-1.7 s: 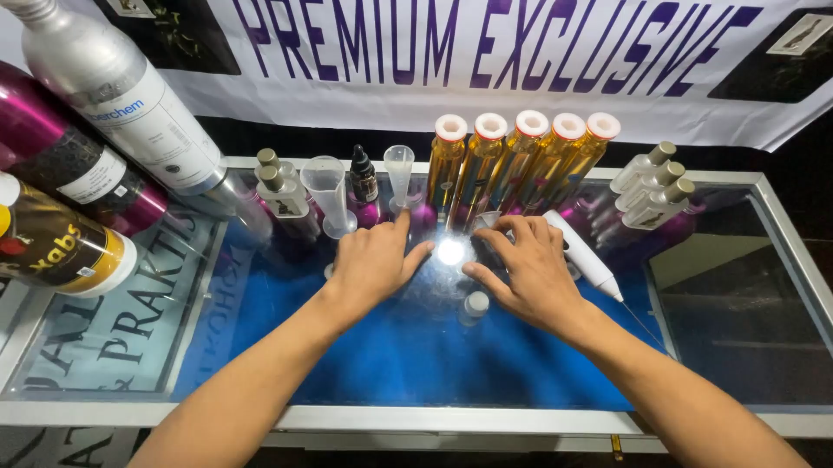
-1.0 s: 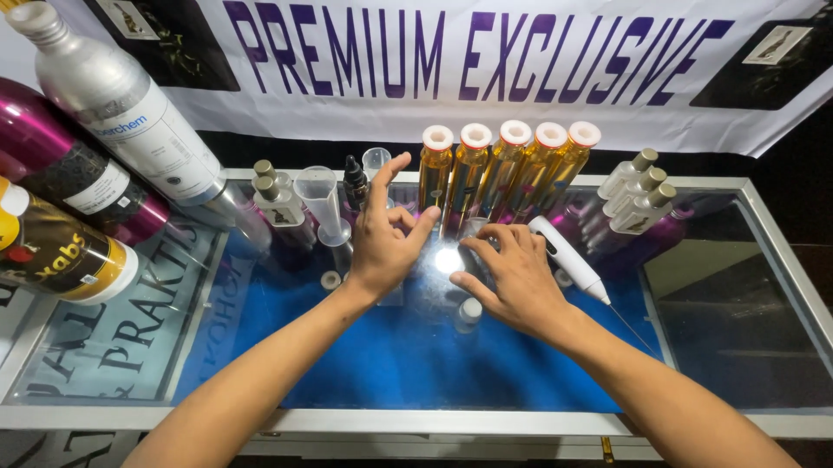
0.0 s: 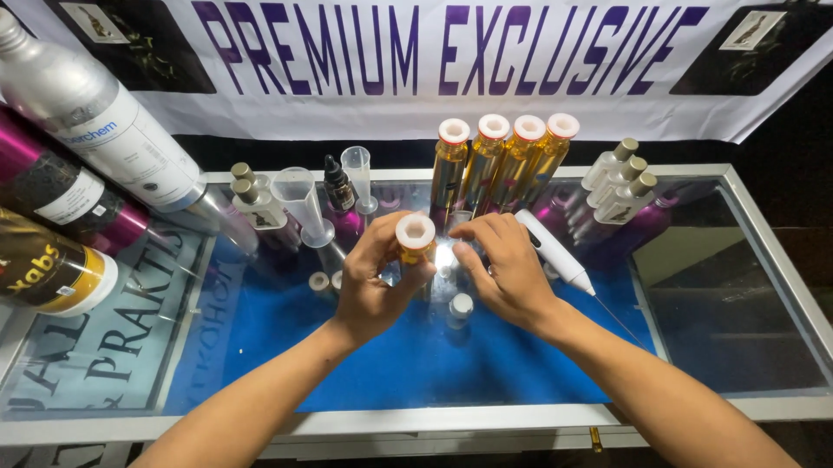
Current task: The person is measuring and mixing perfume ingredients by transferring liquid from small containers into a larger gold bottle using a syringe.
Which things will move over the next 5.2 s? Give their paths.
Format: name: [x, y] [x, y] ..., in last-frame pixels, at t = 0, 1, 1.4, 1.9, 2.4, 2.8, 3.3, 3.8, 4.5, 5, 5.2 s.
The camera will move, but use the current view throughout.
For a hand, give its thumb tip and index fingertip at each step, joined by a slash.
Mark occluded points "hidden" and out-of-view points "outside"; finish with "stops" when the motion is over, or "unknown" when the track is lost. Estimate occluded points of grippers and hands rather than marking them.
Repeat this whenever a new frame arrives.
gold metal bottle: [414, 252] [430, 281] [427, 289] [424, 292] [423, 286] [424, 287] [426, 288] [428, 287] [417, 281] stops
white stopper cap with red ring: [415, 231] [468, 239] [467, 242] [466, 243] [463, 239] [465, 240] [466, 243] [485, 228] [465, 245] [450, 257] [450, 257]
left hand: [434, 266]/[417, 219] [427, 244]/[442, 292] [425, 250]/[446, 297] [422, 250]/[438, 312] [423, 243]/[438, 304] [422, 247]/[442, 299] [427, 251]/[448, 298] [427, 254]/[450, 296] [407, 252]/[445, 278] stops
right hand: [455, 247]/[451, 235] [473, 249]/[456, 222] [471, 247]/[455, 223] [473, 249]/[451, 228] [474, 244]/[459, 218] [472, 247]/[462, 213] [477, 249]/[467, 200] [497, 237]/[498, 187] [454, 259]/[460, 242] [489, 248]/[498, 233] [488, 249]/[497, 235]

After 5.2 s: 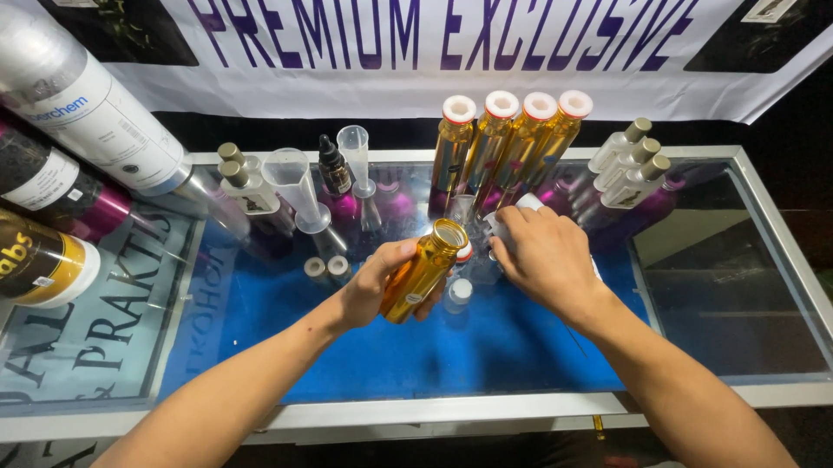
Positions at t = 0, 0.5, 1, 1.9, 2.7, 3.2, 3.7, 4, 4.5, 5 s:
gold metal bottle: [422, 273] [425, 274] [443, 295] [459, 301] [461, 305] [459, 304] [450, 291] [458, 276] stops
clear syringe with long needle: [493, 227] [555, 199] [556, 187] [536, 208] [540, 216] [544, 206] [567, 180] [582, 171] [572, 175] [575, 175]
left hand: [413, 247]/[450, 273] [419, 248]/[456, 278] [447, 252]/[452, 326] [462, 264]/[476, 312] [469, 270]/[475, 319] [467, 270]/[476, 318] [446, 266]/[475, 295] [452, 280]/[478, 255] [460, 300]/[478, 254] [420, 224]/[449, 230]
right hand: [494, 237]/[503, 222] [598, 170]/[570, 153] [591, 168]/[572, 143] [555, 171]/[538, 175] [569, 159]/[545, 161] [586, 159]/[555, 141] [617, 148]/[595, 139] [628, 149]/[597, 145] [616, 155]/[587, 152] [618, 153]/[587, 151]

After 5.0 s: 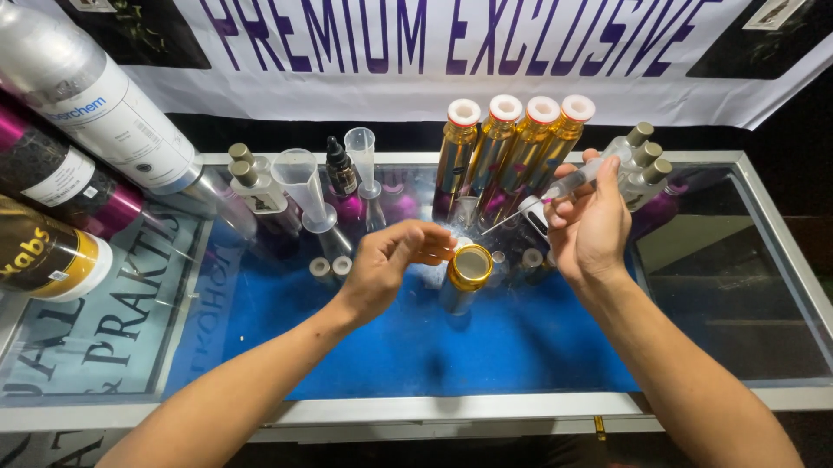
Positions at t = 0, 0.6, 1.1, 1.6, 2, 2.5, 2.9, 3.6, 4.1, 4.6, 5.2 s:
clear syringe with long needle: [577, 179] [575, 181] [575, 181] [577, 175] [572, 169] [550, 190] [545, 201] [544, 198] [546, 195] stops
small clear conical measuring cup: [362, 161] [362, 161] [383, 168] [405, 193] [418, 230] [419, 255] [417, 258] [411, 250] [408, 247] stops
left hand: [422, 226]/[451, 233] [411, 241]/[389, 201] [414, 232]/[393, 206] [417, 218]/[384, 186] [426, 239]/[434, 208] [421, 233]/[450, 227] [421, 233]/[455, 230] [361, 206]/[443, 221] [356, 206]/[440, 221] [403, 216]/[438, 211] [405, 218]/[438, 209]
right hand: [619, 159]/[589, 156] [620, 159]/[590, 155] [620, 159]/[590, 154] [621, 160]/[596, 153] [619, 154]/[603, 145] [637, 165]/[584, 161] [646, 167]/[600, 180] [627, 171]/[597, 171] [622, 172]/[599, 170] stops

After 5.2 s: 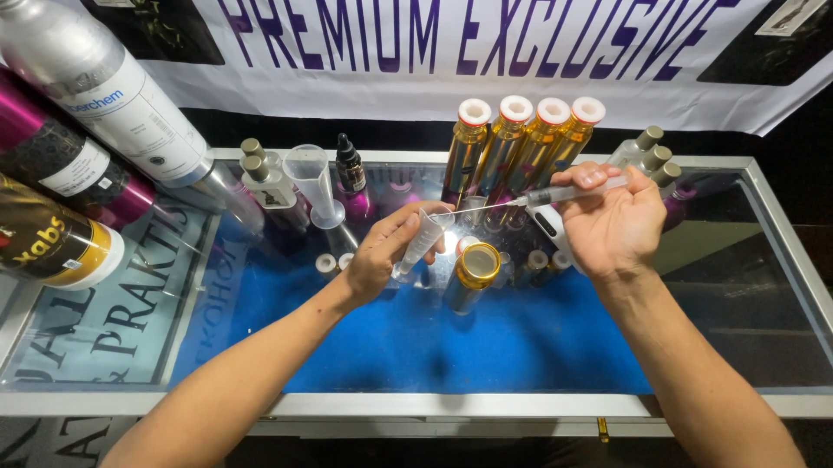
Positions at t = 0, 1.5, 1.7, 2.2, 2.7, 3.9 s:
clear syringe with long needle: [560, 194] [561, 194] [561, 194] [557, 174] [557, 170] [566, 167]
small clear conical measuring cup: [422, 241] [422, 241] [422, 241] [426, 226] [430, 226] [418, 206]
left hand: [414, 216]/[447, 208] [416, 218]/[449, 210] [417, 218]/[449, 210] [430, 229]/[444, 200] [438, 235]/[446, 201] [430, 217]/[425, 178]
right hand: [627, 171]/[613, 174] [619, 165]/[613, 175] [619, 165]/[613, 177] [583, 160]/[606, 143] [599, 155]/[615, 126] [608, 156]/[602, 144]

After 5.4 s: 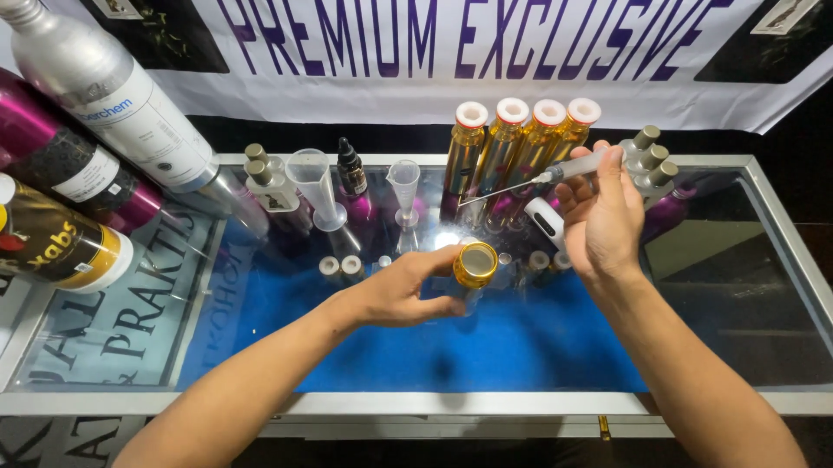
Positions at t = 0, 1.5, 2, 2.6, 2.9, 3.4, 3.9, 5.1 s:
gold metal bottle: [472, 272] [469, 290] stops
clear syringe with long needle: [575, 168] [574, 188] [554, 207] [559, 218] [558, 219] [561, 220] [561, 219] [557, 203]
left hand: [475, 310]/[494, 264] [473, 296]/[469, 299] [478, 295]/[472, 301] [480, 302]/[477, 301] stops
right hand: [622, 152]/[600, 146] [615, 156]/[592, 138] [596, 170]/[571, 164] [600, 176]/[577, 177] [600, 176]/[579, 178] [607, 173]/[581, 176] [609, 173]/[580, 177] [580, 186]/[564, 155]

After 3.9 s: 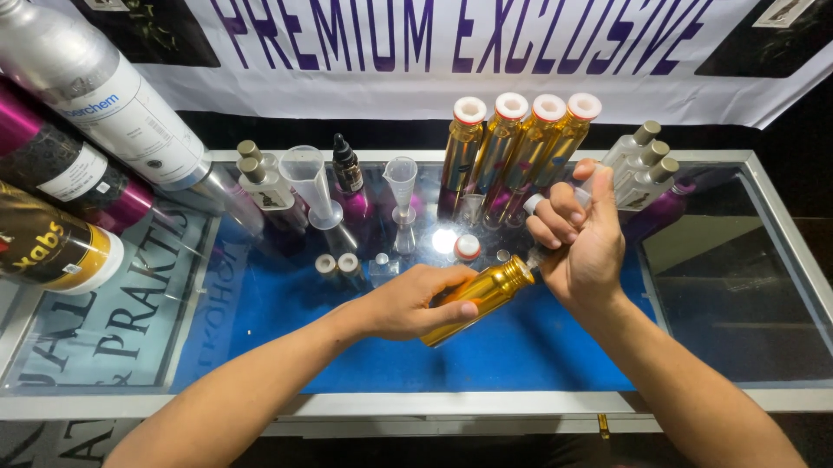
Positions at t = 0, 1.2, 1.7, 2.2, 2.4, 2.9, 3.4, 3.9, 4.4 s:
gold metal bottle: [476, 300] [472, 297] [473, 282] [476, 273] stops
clear syringe with long needle: [562, 218] [558, 202] [600, 178] [591, 175] [587, 177] [581, 167] [581, 165] [579, 164] [564, 189]
small clear conical measuring cup: [401, 187] [401, 187] [401, 187] [401, 187] [401, 187] [401, 187] [402, 186] [426, 221] [428, 240]
left hand: [484, 306]/[483, 299] [479, 298]/[478, 299] [473, 302]/[485, 270] [477, 305]/[494, 258] [477, 305]/[495, 262] [423, 225]/[399, 219] [413, 202]/[383, 161] [420, 219]/[443, 204] [420, 220]/[454, 228]
right hand: [611, 172]/[582, 175] [582, 184]/[565, 153] [651, 153]/[628, 139] [639, 157]/[615, 151] [636, 158]/[611, 155] [630, 156]/[609, 152] [629, 154]/[607, 146] [621, 155]/[606, 144] [649, 164]/[609, 172]

